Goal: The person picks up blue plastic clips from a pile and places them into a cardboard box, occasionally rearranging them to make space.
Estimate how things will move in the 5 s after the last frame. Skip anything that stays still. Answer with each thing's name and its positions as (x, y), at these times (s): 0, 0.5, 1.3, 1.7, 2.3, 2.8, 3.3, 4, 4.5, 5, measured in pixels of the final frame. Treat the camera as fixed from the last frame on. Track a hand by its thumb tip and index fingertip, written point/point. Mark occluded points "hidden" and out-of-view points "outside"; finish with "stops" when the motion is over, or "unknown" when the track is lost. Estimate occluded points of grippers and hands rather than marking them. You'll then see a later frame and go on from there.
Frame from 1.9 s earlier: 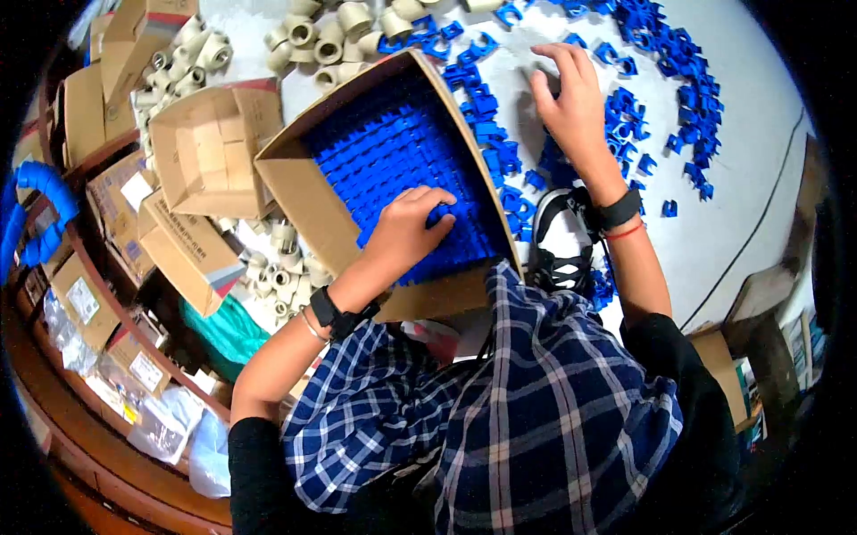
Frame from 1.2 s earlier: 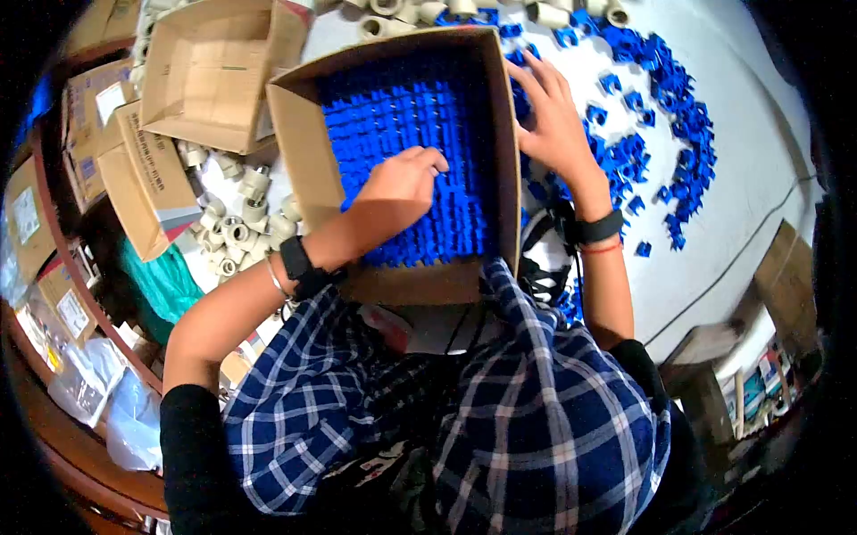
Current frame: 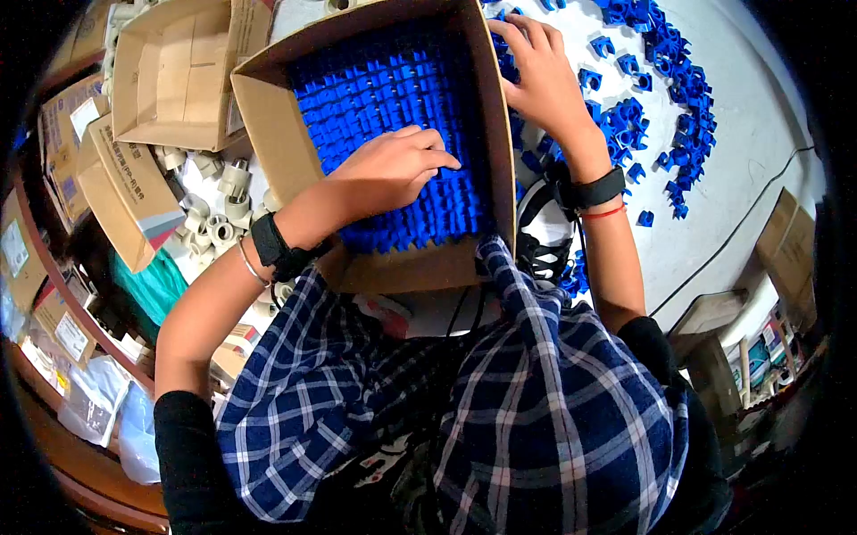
left hand: (431, 169)/(452, 164) (427, 164)/(448, 164) (427, 163)/(433, 156) (434, 163)/(432, 161) (432, 151)/(436, 151) (437, 150)/(436, 152) (427, 169)/(426, 168) (424, 174)/(424, 169) (431, 171)/(435, 151) (429, 181)/(442, 163)

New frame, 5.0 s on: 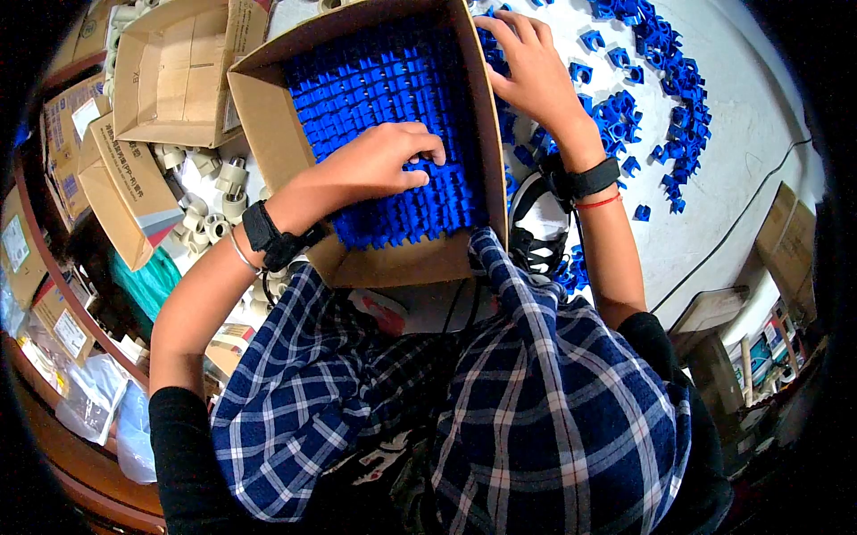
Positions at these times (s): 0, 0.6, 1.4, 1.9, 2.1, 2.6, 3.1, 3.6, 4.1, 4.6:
handful of blue plastic clips: hidden hidden hidden hidden hidden hidden hidden (509, 88) (528, 84) (550, 57)
left hand: (422, 174)/(435, 156) (428, 147)/(428, 134) (410, 111)/(403, 46) (413, 111)/(403, 47) (412, 110)/(403, 46) (394, 105)/(400, 45) (373, 75)/(377, 50) (387, 93)/(395, 84) (397, 86)/(405, 82) (430, 64)/(457, 75)
right hand: (487, 57)/(479, 14) (485, 64)/(477, 8) (480, 100)/(469, 19) (486, 96)/(475, 25) (487, 94)/(477, 27) (484, 94)/(483, 34) (506, 91)/(499, 56) (513, 85)/(502, 65) (525, 82)/(521, 65) (546, 52)/(544, 31)

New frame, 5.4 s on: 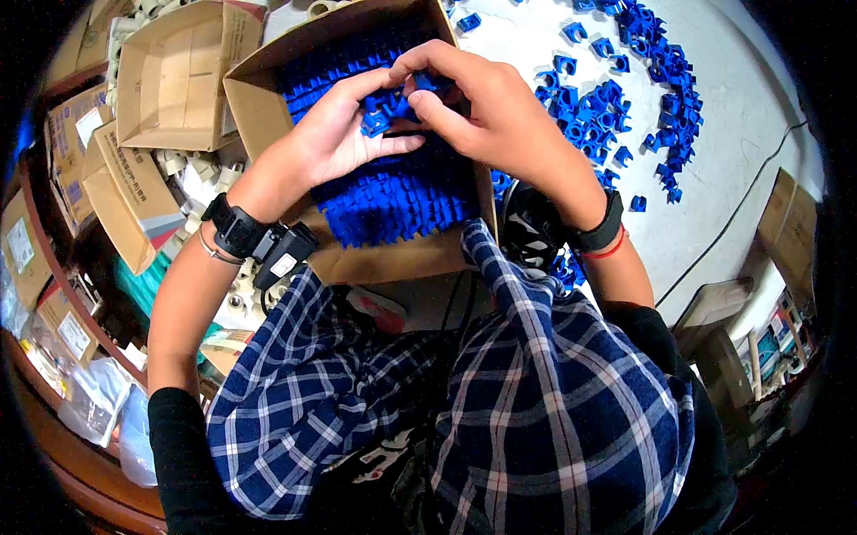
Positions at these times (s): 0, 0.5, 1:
handful of blue plastic clips: (386, 111) (353, 96) (373, 104)
blue plastic clip: (423, 84) (547, 5) (525, 16)
left hand: (381, 64)/(411, 76) (364, 56)/(381, 81) (399, 95)/(407, 90)
right hand: (415, 93)/(405, 63) (539, 3)/outside (507, 24)/outside

